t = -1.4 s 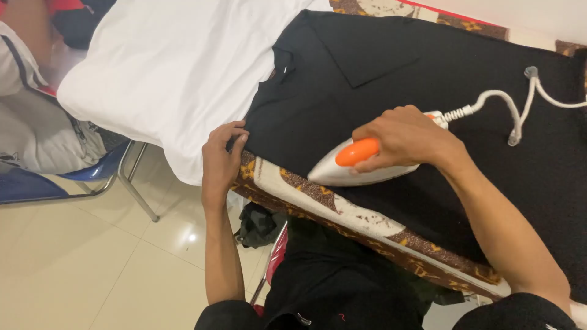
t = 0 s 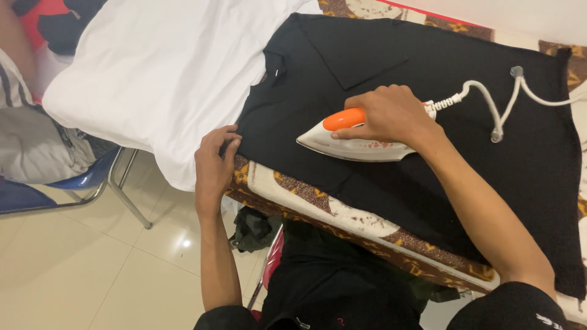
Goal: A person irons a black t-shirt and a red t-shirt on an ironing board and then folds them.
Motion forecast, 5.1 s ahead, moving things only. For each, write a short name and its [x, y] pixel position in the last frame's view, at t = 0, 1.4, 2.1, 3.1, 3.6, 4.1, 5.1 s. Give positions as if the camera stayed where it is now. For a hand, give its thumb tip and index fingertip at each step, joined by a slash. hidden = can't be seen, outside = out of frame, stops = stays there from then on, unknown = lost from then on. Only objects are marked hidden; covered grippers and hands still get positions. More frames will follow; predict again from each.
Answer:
white and orange iron: [365, 135] [316, 129] [340, 144] [374, 158] [385, 147] [373, 140] [310, 136]
black t-shirt: [436, 128] [416, 130] [426, 120] [416, 105] [429, 116] [438, 125] [420, 129]
right hand: [335, 137]/[354, 120] [292, 144]/[299, 121] [328, 167]/[328, 147] [352, 161]/[369, 147] [360, 131]/[382, 125] [345, 125]/[369, 119] [280, 138]/[297, 118]

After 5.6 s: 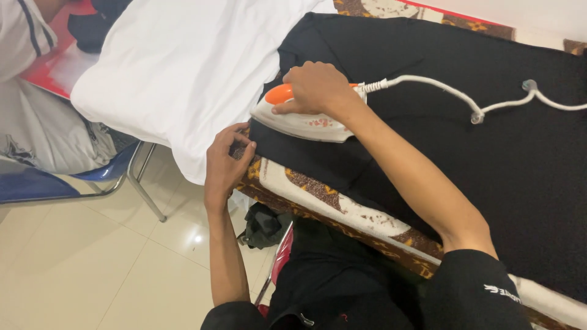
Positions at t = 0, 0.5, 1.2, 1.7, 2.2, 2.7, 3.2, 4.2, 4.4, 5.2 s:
white and orange iron: [307, 114] [322, 117] [405, 195] [443, 211] [489, 233] [549, 247] [572, 186] outside outside outside
black t-shirt: [431, 138] [435, 133] [425, 129] [430, 135] [441, 136] [438, 133] [441, 133] [451, 135] [446, 132] [448, 129]
left hand: [254, 143]/[251, 145] [254, 147]/[249, 149] [259, 143]/[255, 146] [260, 148]/[254, 149] [262, 147]/[256, 149] [261, 145]/[255, 148] [260, 148]/[254, 150] stops
right hand: [273, 108]/[295, 92] [289, 110]/[317, 92] [392, 219]/[396, 205] [426, 244]/[448, 219] [457, 251]/[487, 242] [510, 248]/[535, 237] [531, 163]/[567, 167] outside outside [548, 294]/outside

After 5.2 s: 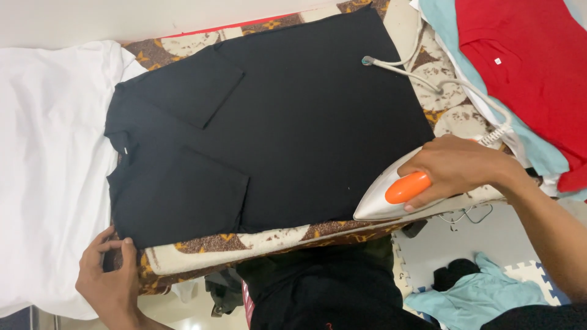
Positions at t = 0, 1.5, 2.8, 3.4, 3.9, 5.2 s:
white and orange iron: [417, 185] [382, 26] outside outside stops
black t-shirt: [271, 130] [281, 141] [281, 135] [273, 126] stops
left hand: [128, 246]/[125, 252] [127, 253]/[122, 261] [128, 253]/[119, 260] [136, 242]/[118, 234] [145, 250]/[142, 243] [142, 246]/[140, 234]
right hand: [409, 210]/[435, 185] [356, 15]/[389, 13] outside outside [391, 87]/[388, 69] [416, 215]/[407, 192]

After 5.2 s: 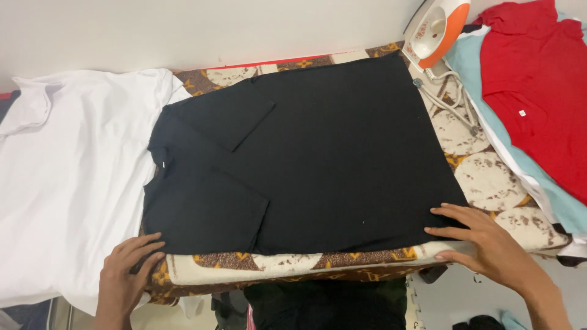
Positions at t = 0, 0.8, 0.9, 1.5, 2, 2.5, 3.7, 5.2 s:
black t-shirt: [303, 160] [296, 162] [304, 160] [308, 214] [301, 165] [295, 139] [289, 124] [295, 158]
left hand: [162, 260]/[162, 248] [113, 248]/[105, 240] [97, 249]/[86, 242] [44, 281]/[43, 265] [99, 132]/[98, 119] [154, 83]/[156, 79] [160, 208]/[145, 189] [154, 219]/[151, 212]
right hand: [437, 262]/[428, 237] [489, 187]/[486, 176] [508, 178]/[499, 168] [518, 252]/[509, 225] [475, 93]/[476, 81] [397, 51]/[400, 46] [427, 162]/[440, 134] [453, 183]/[447, 163]

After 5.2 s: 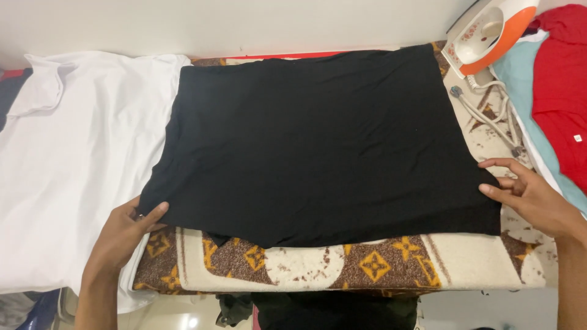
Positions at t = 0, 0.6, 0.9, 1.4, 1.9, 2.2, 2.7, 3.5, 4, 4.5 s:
white and orange iron: [488, 39] [488, 39] [488, 39] [488, 39] [488, 39] [488, 39] [488, 39] [495, 27] [423, 75] [406, 71]
left hand: [164, 208]/[162, 199] [173, 218]/[166, 234] [163, 189]/[139, 190] [241, 73]/[242, 62] [233, 62]/[229, 64] [232, 62]/[229, 62] stops
right hand: [486, 190]/[481, 167] [475, 193]/[497, 169] [433, 157]/[438, 136] [377, 60]/[384, 45] [395, 50]/[397, 48] [402, 34]/[408, 37] [403, 39]/[406, 41] outside/[530, 19] [401, 62]/[420, 54] [371, 67]/[398, 53]

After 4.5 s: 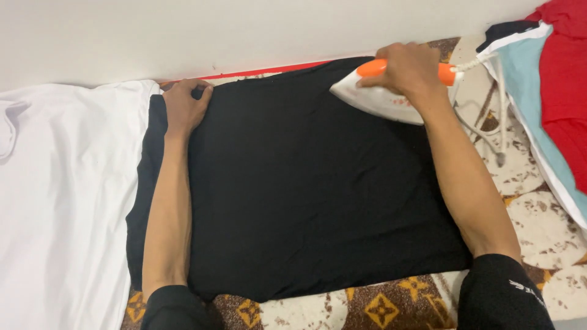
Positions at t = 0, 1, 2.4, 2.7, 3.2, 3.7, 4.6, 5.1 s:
white and orange iron: [396, 92] [408, 87] [322, 99] [302, 102] [285, 101] [298, 151] [325, 102] [332, 128]
black t-shirt: [307, 182] [310, 184] [314, 185] stops
left hand: [209, 90]/[206, 87] [211, 90]/[209, 89] [209, 89]/[205, 92] [208, 89]/[205, 91] [209, 90]/[206, 92] [209, 89]/[207, 92] [241, 96]/[241, 91] [245, 95]/[245, 90]
right hand: [359, 88]/[386, 71] [379, 90]/[400, 69] [285, 101]/[309, 79] [276, 118]/[285, 92] [252, 110]/[273, 86] [275, 178]/[284, 150] [296, 98]/[320, 82] [312, 146]/[315, 120]

